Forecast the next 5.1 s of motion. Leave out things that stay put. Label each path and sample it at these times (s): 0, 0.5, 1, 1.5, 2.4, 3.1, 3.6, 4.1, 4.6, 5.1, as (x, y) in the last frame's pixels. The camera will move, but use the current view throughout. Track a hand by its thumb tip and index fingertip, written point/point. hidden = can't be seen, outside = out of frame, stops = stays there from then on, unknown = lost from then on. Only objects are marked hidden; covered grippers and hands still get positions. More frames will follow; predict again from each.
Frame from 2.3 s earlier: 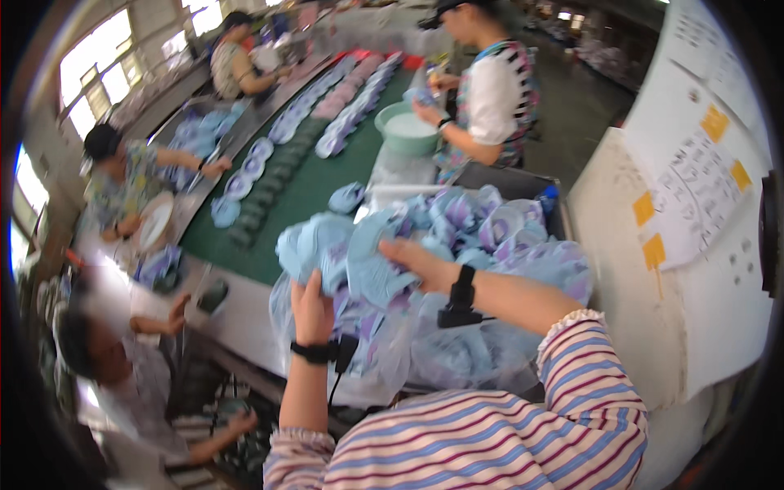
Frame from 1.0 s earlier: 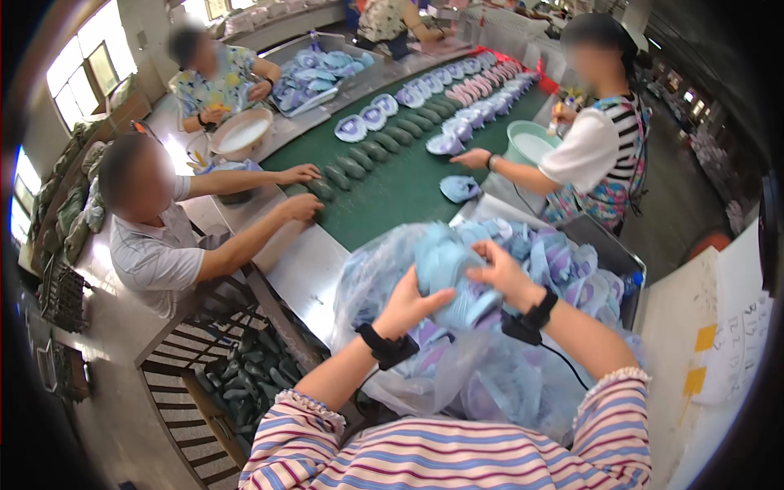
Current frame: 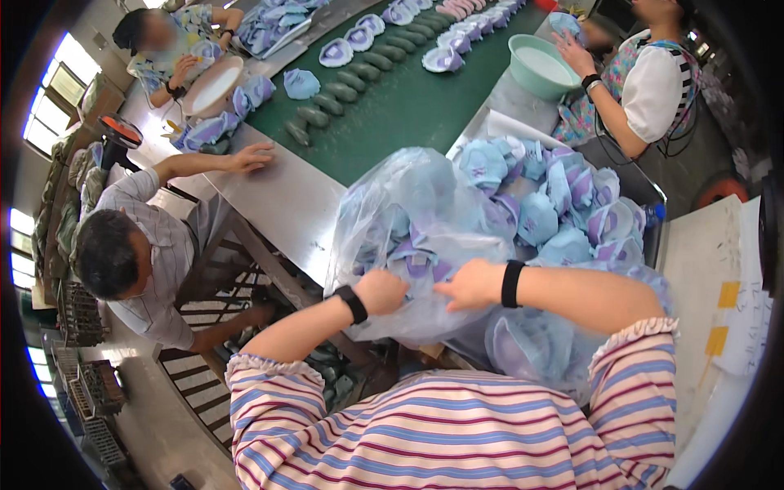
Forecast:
clear plastic bag of shoe uppers: (416, 239) (433, 250) (436, 259) (441, 270) (441, 270) (441, 270) (441, 270) (441, 270) (432, 244) (436, 232)
blue and purple shoe upper: hidden (458, 295) (419, 261) (427, 210) (402, 222) (491, 250) (408, 187) (436, 206) (339, 128) (258, 72)
blue and purple shoe upper: hidden hidden hidden (477, 210) (539, 148) (478, 174) (512, 179) (459, 215) (284, 89) (284, 89)
left hand: (401, 303)/(400, 298) (442, 325)/(439, 288) (414, 268)/(413, 247) (441, 248)/(425, 202) (399, 217)/(393, 192) (472, 261)/(463, 193) (420, 224)/(405, 194) (426, 196)/(424, 191) (384, 129)/(388, 130) (457, 265)/(462, 222)
right hand: (454, 305)/(445, 287) (499, 294)/(480, 270) (492, 288)/(487, 226) (470, 207)/(483, 189) (542, 153)/(527, 142) (501, 169)/(488, 164) (537, 163)/(523, 153) (488, 219)/(487, 204) (470, 270)/(457, 262) (518, 227)/(510, 220)

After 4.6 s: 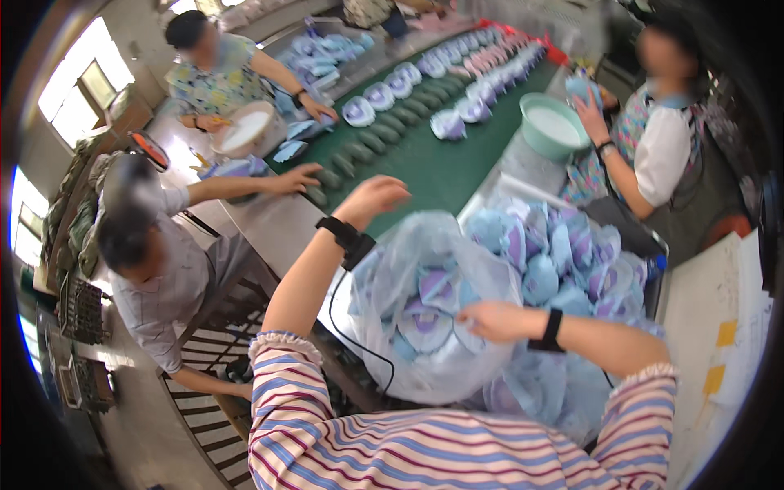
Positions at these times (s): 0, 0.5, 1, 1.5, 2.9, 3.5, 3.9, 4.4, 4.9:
clear plastic bag of shoe uppers: (435, 306) (442, 293) (456, 295) (452, 299) (456, 361) stops
blue and purple shoe upper: (355, 188) (278, 122) stops
blue and purple shoe upper: hidden hidden (477, 297) (505, 313) (455, 293) (434, 270) (447, 255) (434, 224) (481, 276)
blue and purple shoe upper: hidden hidden hidden hidden hidden (517, 289) (491, 304) (513, 316) (514, 321)
left hand: (397, 196)/(401, 196) (461, 323)/(468, 282) (485, 327)/(455, 287) (505, 329)/(489, 300) (429, 300)/(438, 284) (423, 290)/(430, 274) (442, 285)/(443, 273) (410, 288)/(438, 272) (427, 279)/(433, 291)
right hand: (470, 328)/(460, 321) (520, 287)/(513, 281) (534, 328)/(516, 333) (530, 361)/(512, 367) (505, 343)/(500, 339) (541, 292)/(524, 253) (538, 311)/(498, 268) (545, 339)/(535, 300) (535, 349)/(525, 316)

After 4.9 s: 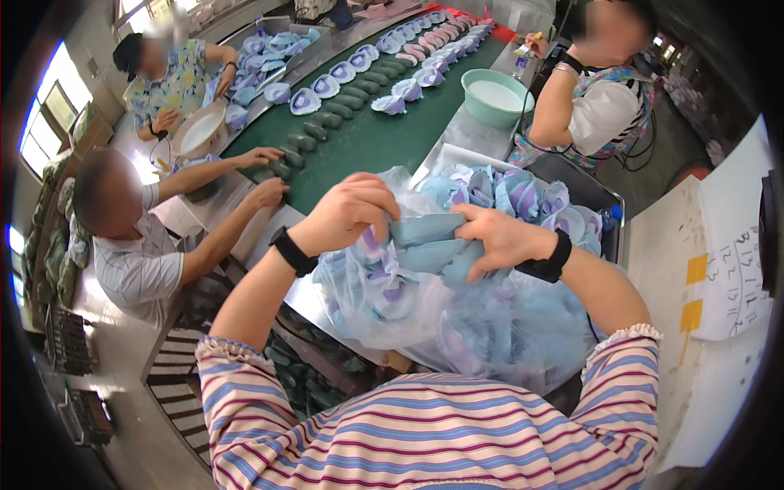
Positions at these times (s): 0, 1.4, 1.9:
blue and purple shoe upper: (426, 230) (356, 163) (356, 163)
blue and purple shoe upper: (456, 261) (483, 220) (295, 143)
left hand: (366, 225)/(371, 234) (428, 172)/(429, 161) (280, 142)/(268, 147)
right hand: (482, 287)/(466, 255) (496, 258)/(488, 224) (434, 250)/(424, 230)

